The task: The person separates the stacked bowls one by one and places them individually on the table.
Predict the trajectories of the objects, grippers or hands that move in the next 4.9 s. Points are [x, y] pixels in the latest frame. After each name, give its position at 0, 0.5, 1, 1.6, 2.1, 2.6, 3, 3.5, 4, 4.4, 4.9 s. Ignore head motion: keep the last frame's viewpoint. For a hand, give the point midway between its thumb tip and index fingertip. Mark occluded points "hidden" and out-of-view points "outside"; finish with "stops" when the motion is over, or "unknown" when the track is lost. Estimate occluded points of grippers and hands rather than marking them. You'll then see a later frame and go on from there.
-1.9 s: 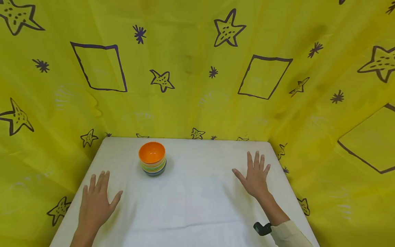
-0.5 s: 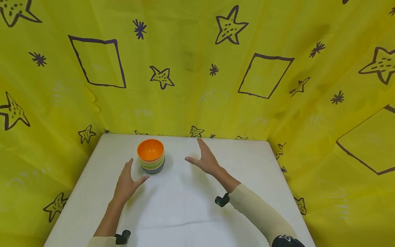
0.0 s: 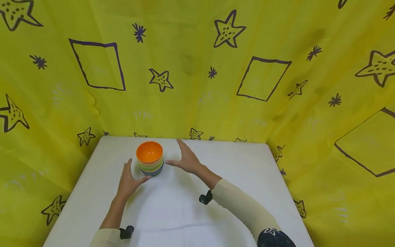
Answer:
orange bowl: [149, 152] [149, 152] [149, 152] [149, 152] [149, 152] [149, 151] [150, 150] [150, 150] [151, 146] [158, 141] [169, 141]
left hand: [142, 169] [145, 169] [149, 170] [151, 167] stops
right hand: [175, 150] [162, 148] [156, 149] [155, 149] [153, 153] [153, 154] [154, 153] [154, 152] [155, 148] [161, 144] [172, 143]

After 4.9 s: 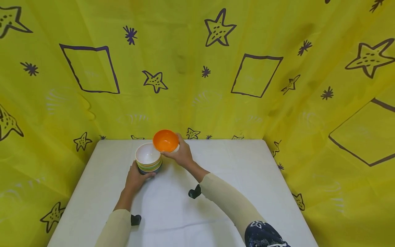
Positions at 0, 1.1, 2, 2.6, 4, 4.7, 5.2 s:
orange bowl: [166, 141] [174, 163] stops
white bowl: [147, 154] [147, 154] [147, 154] [147, 154] [147, 154] [147, 151] [156, 144]
right hand: [169, 143] [178, 164] [181, 161] [173, 149] [151, 157] [151, 154] [158, 147]

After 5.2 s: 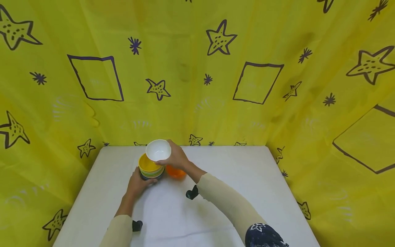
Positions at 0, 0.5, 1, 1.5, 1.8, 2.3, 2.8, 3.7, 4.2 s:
white bowl: [159, 150] [169, 148] [180, 150] [193, 157] [197, 159] [200, 166] stops
right hand: [161, 153] [172, 150] [183, 151] [195, 158] [200, 161] [204, 168] [204, 168] [204, 159] [182, 152]

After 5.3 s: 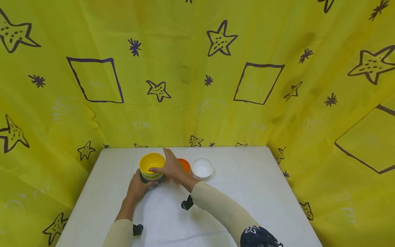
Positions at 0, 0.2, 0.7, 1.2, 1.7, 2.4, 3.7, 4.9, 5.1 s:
yellow bowl: [152, 163] [152, 164] [152, 164] [151, 164] [153, 159] [165, 152] [211, 153] [224, 166] [224, 166]
right hand: [160, 158] [157, 162] [155, 167] [155, 166] [155, 161] [170, 152] [214, 155] [229, 169] [230, 168]

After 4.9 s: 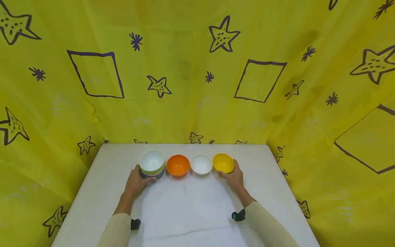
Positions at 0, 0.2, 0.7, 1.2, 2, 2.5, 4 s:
right hand: [228, 166] [229, 166] [230, 161] [214, 152] [181, 147] unknown

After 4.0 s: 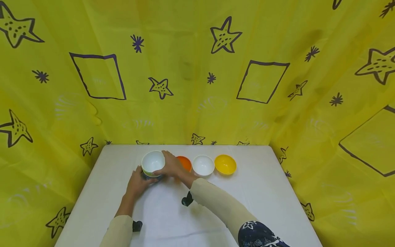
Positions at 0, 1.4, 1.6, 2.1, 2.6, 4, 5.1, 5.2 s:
white bowl: [153, 162] [151, 188] [152, 192] [154, 199] stops
right hand: [157, 164] [156, 190] [157, 194] [158, 200] [157, 199] [158, 166] [157, 163] [157, 161]

